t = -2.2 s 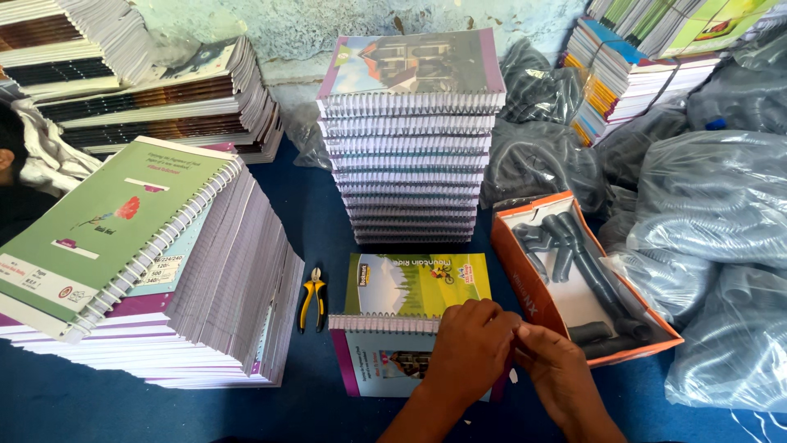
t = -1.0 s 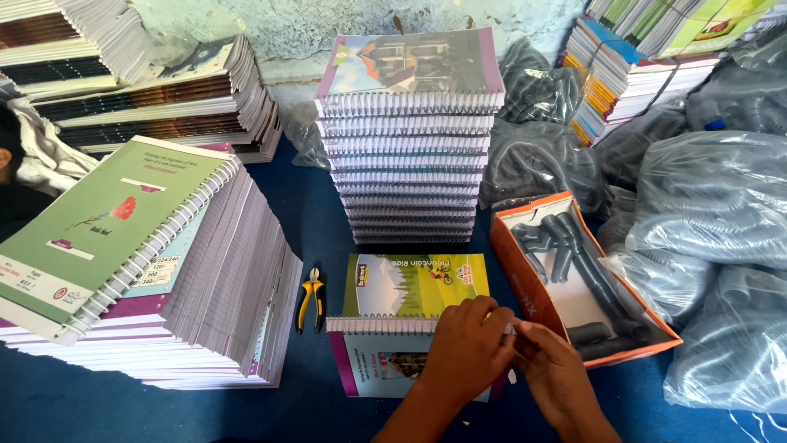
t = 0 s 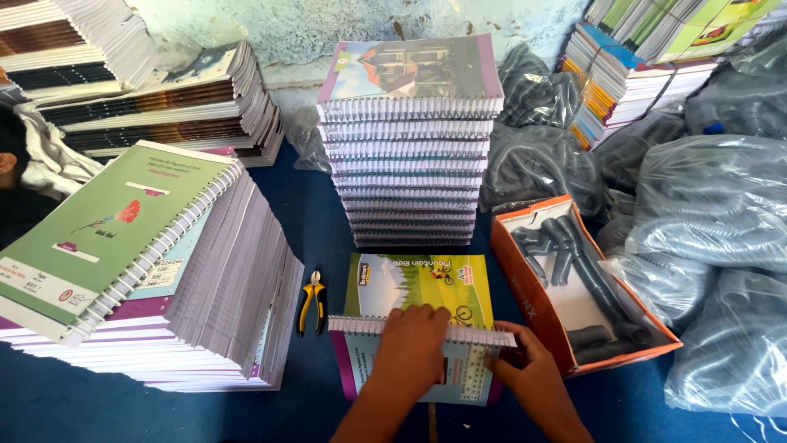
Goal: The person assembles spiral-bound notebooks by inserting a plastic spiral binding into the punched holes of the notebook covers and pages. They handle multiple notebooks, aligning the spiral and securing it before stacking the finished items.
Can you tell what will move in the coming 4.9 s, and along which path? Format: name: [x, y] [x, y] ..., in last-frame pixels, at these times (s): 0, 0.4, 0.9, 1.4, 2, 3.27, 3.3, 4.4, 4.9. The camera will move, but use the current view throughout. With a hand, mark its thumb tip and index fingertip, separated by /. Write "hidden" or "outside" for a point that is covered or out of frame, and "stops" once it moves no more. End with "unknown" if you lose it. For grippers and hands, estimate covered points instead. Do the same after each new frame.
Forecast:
purple spiral-bound notebook with house cover: [424, 354] [427, 365] [421, 372] [387, 396] [376, 346] [397, 361] stops
left hand: [437, 345]/[443, 326] [420, 367]/[426, 344] [409, 343]/[352, 352] [382, 357]/[312, 335] [382, 349]/[378, 291] [493, 357]/[493, 319] [495, 355]/[493, 317] [499, 336]/[500, 323] [504, 337]/[501, 326]
right hand: [490, 360]/[494, 330] [477, 385]/[475, 366] [474, 391]/[469, 376] outside/[434, 424] [432, 436]/[441, 384] [504, 356]/[501, 338] [504, 355]/[500, 339] [509, 338]/[499, 334] [513, 336]/[500, 334]

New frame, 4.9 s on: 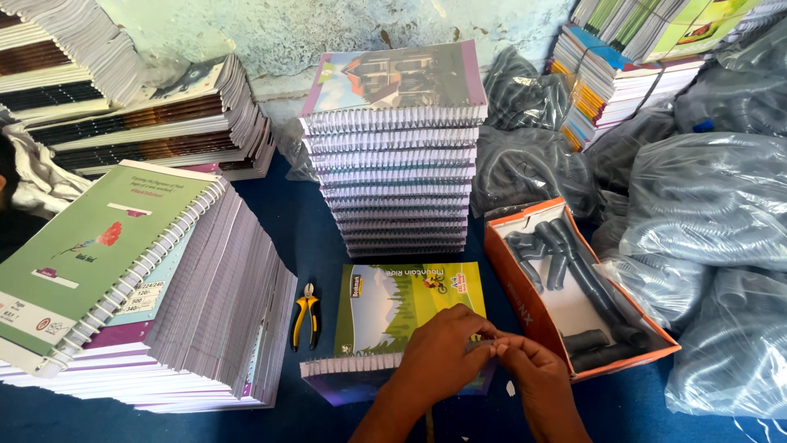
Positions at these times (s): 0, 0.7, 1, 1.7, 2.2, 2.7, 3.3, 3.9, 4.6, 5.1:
purple spiral-bound notebook with house cover: [389, 373] [392, 365] [393, 366] [393, 365] [397, 363] [397, 364] [396, 368] [420, 363] [415, 353] [415, 287]
left hand: [495, 350]/[491, 338] [494, 340]/[489, 339] [494, 340]/[492, 328] [492, 354]/[496, 329] [483, 346]/[492, 315] [483, 340]/[486, 325] [484, 341]/[478, 334] [422, 358]/[409, 294] [341, 360]/[332, 335] [339, 286]/[327, 267]
right hand: [506, 346]/[493, 344] [506, 338]/[491, 339] [506, 334]/[493, 338] [510, 331]/[496, 328] [509, 325]/[500, 323] [495, 327]/[490, 327] [493, 331]/[487, 332] [478, 365]/[481, 338] [484, 363]/[492, 332] [484, 290]/[491, 270]

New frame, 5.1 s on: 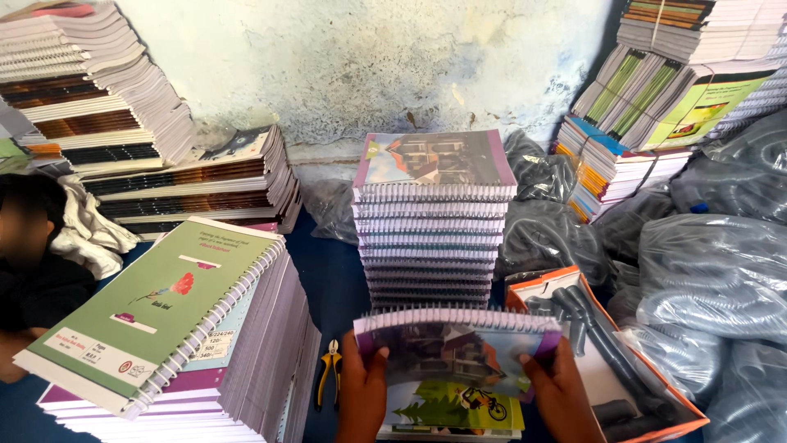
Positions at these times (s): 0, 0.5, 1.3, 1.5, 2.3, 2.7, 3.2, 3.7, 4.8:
purple spiral-bound notebook with house cover: [455, 352] [454, 356] [463, 326] [464, 266] [445, 138] [443, 154] [439, 157] stops
left hand: [383, 348]/[371, 328] [385, 369]/[367, 341] [383, 346]/[377, 333] [376, 290]/[376, 277] [375, 136]/[376, 148] [373, 152]/[373, 163] [369, 151]/[370, 161] [375, 164]/[362, 167] [421, 394]/[409, 375]
right hand: [521, 357]/[527, 337] [517, 369]/[522, 338] [536, 347]/[533, 329] [549, 296]/[545, 290] [512, 131]/[509, 138] [505, 146]/[506, 156] [499, 158]/[506, 168] [498, 157]/[494, 177] [468, 389]/[474, 371]

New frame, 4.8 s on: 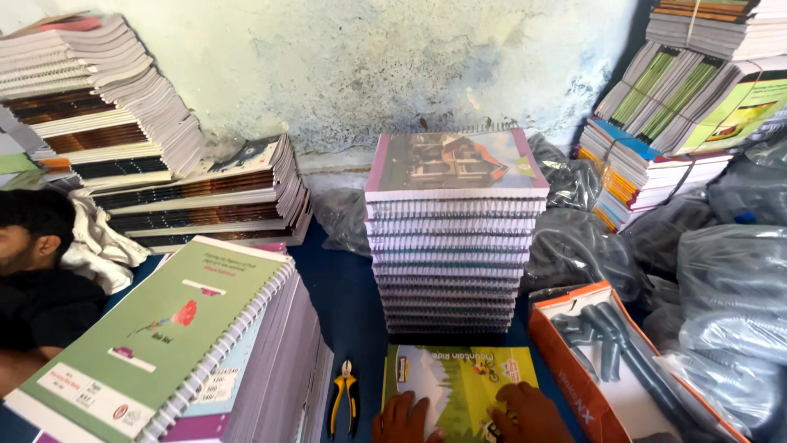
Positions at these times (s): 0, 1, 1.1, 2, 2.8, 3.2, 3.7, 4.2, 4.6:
green spiral notebook with red flower: [160, 337] [160, 337] [160, 337] [160, 337] [160, 337] [163, 327] [169, 319] [167, 316] [166, 313]
unbound punched notebook with blue and purple cover: [215, 390] [215, 390] [215, 390] [215, 390] [215, 390] [215, 390] [183, 420] [184, 416] [170, 421]
left hand: [440, 417]/[426, 395] [438, 442]/[423, 410] [438, 441]/[423, 408] outside/[421, 409] [322, 380]/[315, 358] [258, 410]/[220, 341] [238, 394]/[214, 318] [232, 390]/[216, 320] [228, 386]/[213, 316]
right hand: [492, 413]/[498, 393] [491, 431]/[501, 409] [491, 431]/[501, 409] [493, 431]/[503, 409] [492, 428]/[502, 406] [490, 426]/[499, 404] [490, 426]/[499, 404] [485, 414]/[493, 393] [330, 350]/[313, 339]

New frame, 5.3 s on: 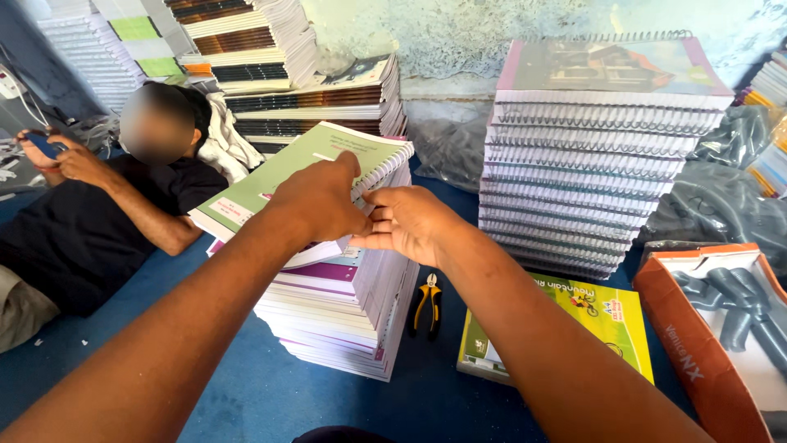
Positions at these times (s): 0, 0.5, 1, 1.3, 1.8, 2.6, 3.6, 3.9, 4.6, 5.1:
green spiral notebook with red flower: [304, 182] [305, 187] [300, 179] [291, 182] [236, 164] [220, 376] [226, 368] stops
unbound punched notebook with blue and purple cover: [320, 253] [333, 246] [338, 241] [348, 216] [313, 202] [305, 198] [309, 195] [345, 167] [579, 221] [526, 292]
left hand: [363, 231]/[347, 182] [355, 222]/[351, 184] [343, 206]/[375, 167] [328, 203]/[338, 185] [219, 185]/[213, 177] [221, 368]/[212, 351] [260, 219]/[275, 205] [297, 205]/[306, 192] [529, 228]/[522, 225] [414, 273]/[510, 295]
right hand: [372, 194]/[358, 205] [370, 203]/[357, 212] [371, 204]/[359, 213] [372, 205]/[360, 211] [372, 207]/[358, 213] [372, 205]/[361, 213] [352, 196]/[354, 195] [403, 171]/[401, 169] [607, 187]/[583, 162] [613, 316]/[565, 274]

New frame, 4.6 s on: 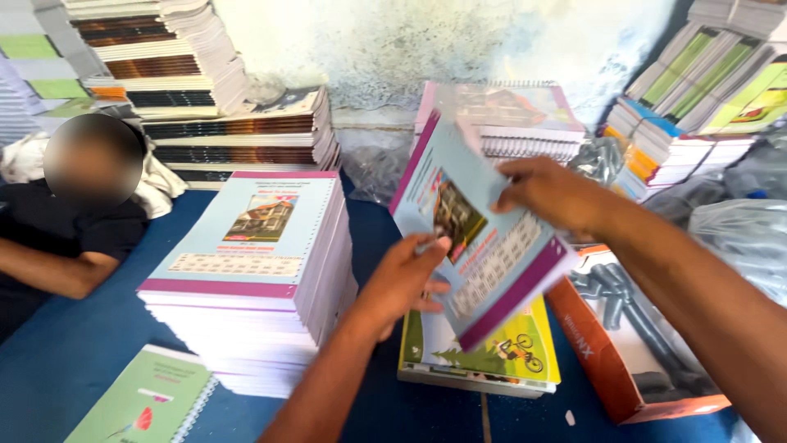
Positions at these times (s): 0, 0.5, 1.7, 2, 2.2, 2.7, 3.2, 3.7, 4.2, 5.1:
unbound punched notebook with blue and purple cover: [473, 234] [438, 295] [478, 345] [476, 343] [484, 343] [497, 348] [498, 299] [497, 315] [495, 304] [488, 306]
left hand: [442, 242]/[438, 240] [346, 289]/[434, 303] [427, 348]/[428, 342] [426, 350]/[424, 340] [427, 348]/[426, 341] [434, 346]/[434, 334] [434, 321]/[432, 301] [435, 326]/[420, 300] [432, 321]/[418, 295] [433, 318]/[425, 307]
right hand: [498, 206]/[482, 186] [509, 311]/[472, 279] [524, 403]/[489, 374] [514, 404]/[511, 363] [560, 336]/[575, 338] [563, 331]/[555, 348] [556, 325]/[552, 313] [569, 332]/[565, 316] [559, 316]/[556, 293] [524, 284]/[512, 229]

